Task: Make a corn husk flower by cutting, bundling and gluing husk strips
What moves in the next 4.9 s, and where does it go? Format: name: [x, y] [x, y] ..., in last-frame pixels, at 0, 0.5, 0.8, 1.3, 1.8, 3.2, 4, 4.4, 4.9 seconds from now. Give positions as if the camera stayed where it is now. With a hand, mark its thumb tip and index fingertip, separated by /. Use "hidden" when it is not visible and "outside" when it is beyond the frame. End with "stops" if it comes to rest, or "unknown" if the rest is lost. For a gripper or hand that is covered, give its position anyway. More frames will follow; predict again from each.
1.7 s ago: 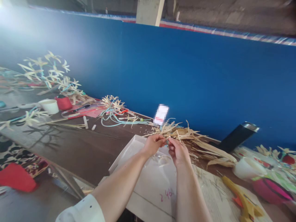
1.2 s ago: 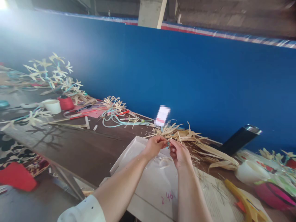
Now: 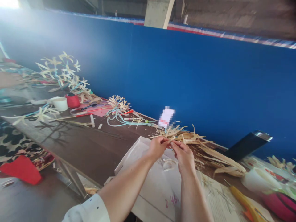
small bundle of corn husk strips: [171, 140] [169, 141] [168, 141] [166, 139] [167, 138] [161, 132] [159, 130] [159, 129] [168, 137]
left hand: [170, 141]/[170, 143] [167, 142]/[168, 144] [166, 142]/[167, 145] [163, 139]/[165, 140] [166, 139]/[167, 139] [161, 133]/[162, 132] [159, 131]/[160, 131] [158, 131]/[160, 131] [167, 136]/[167, 138]
right hand: [172, 142]/[172, 141] [171, 143]/[170, 141] [170, 143]/[169, 141] [168, 142]/[169, 139] [170, 140]/[171, 139] [166, 146]/[169, 154] [157, 153]/[158, 155] [162, 152]/[161, 155] [174, 140]/[175, 144]

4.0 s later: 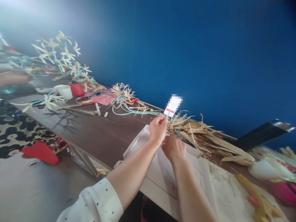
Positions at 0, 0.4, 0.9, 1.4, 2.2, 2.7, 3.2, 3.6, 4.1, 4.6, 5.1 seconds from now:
small bundle of corn husk strips: [166, 118] [166, 117] [176, 125] [182, 132] [180, 129] stops
left hand: [166, 119]/[167, 120] [166, 119]/[167, 119] [175, 125]/[175, 126] [183, 132]/[180, 132] [178, 129]/[177, 130] [178, 127]/[177, 129] [178, 128]/[177, 129] [179, 128]/[179, 129] stops
right hand: [164, 141]/[164, 143] [168, 140]/[167, 143] [183, 129]/[183, 132] [190, 127]/[189, 132] [185, 127]/[183, 127] [180, 129]/[180, 128] [182, 128]/[182, 129] stops

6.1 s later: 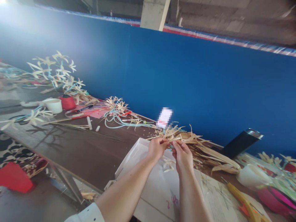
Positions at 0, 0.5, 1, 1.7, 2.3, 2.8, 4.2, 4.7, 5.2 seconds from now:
yellow hot glue gun: [246, 205] [246, 205] [246, 205] [246, 205] [246, 205] [246, 205] [246, 205] [246, 194] [245, 178]

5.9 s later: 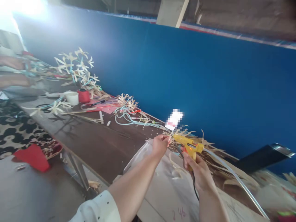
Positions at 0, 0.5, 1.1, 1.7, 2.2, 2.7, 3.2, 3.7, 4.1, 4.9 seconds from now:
yellow hot glue gun: [190, 146] [197, 148] [194, 149] [193, 149] [193, 148] [193, 149] [194, 149] [194, 149] [193, 149] [252, 177]
right hand: [185, 154]/[183, 150] [188, 154]/[185, 153] [185, 154]/[185, 158] [185, 155]/[184, 157] [185, 155]/[184, 158] [185, 155]/[183, 156] [185, 155]/[184, 157] [185, 155]/[185, 159] [185, 155]/[184, 158] [232, 181]/[239, 185]

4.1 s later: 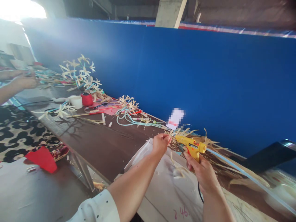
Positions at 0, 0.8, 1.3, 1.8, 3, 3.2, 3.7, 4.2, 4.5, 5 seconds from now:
small bundle of corn husk strips: [171, 133] [172, 135] [173, 138] [174, 138] [177, 139] [177, 140] [178, 142] stops
yellow hot glue gun: [193, 146] [255, 173] outside outside outside stops
left hand: [171, 136]/[172, 138] [172, 136]/[173, 139] [174, 139]/[174, 142] [174, 139]/[175, 142] [176, 141]/[177, 143] [177, 141]/[177, 143] stops
right hand: [186, 153]/[186, 156] [235, 179]/[243, 184] outside outside [180, 142]/[180, 141] [180, 142]/[180, 142] stops

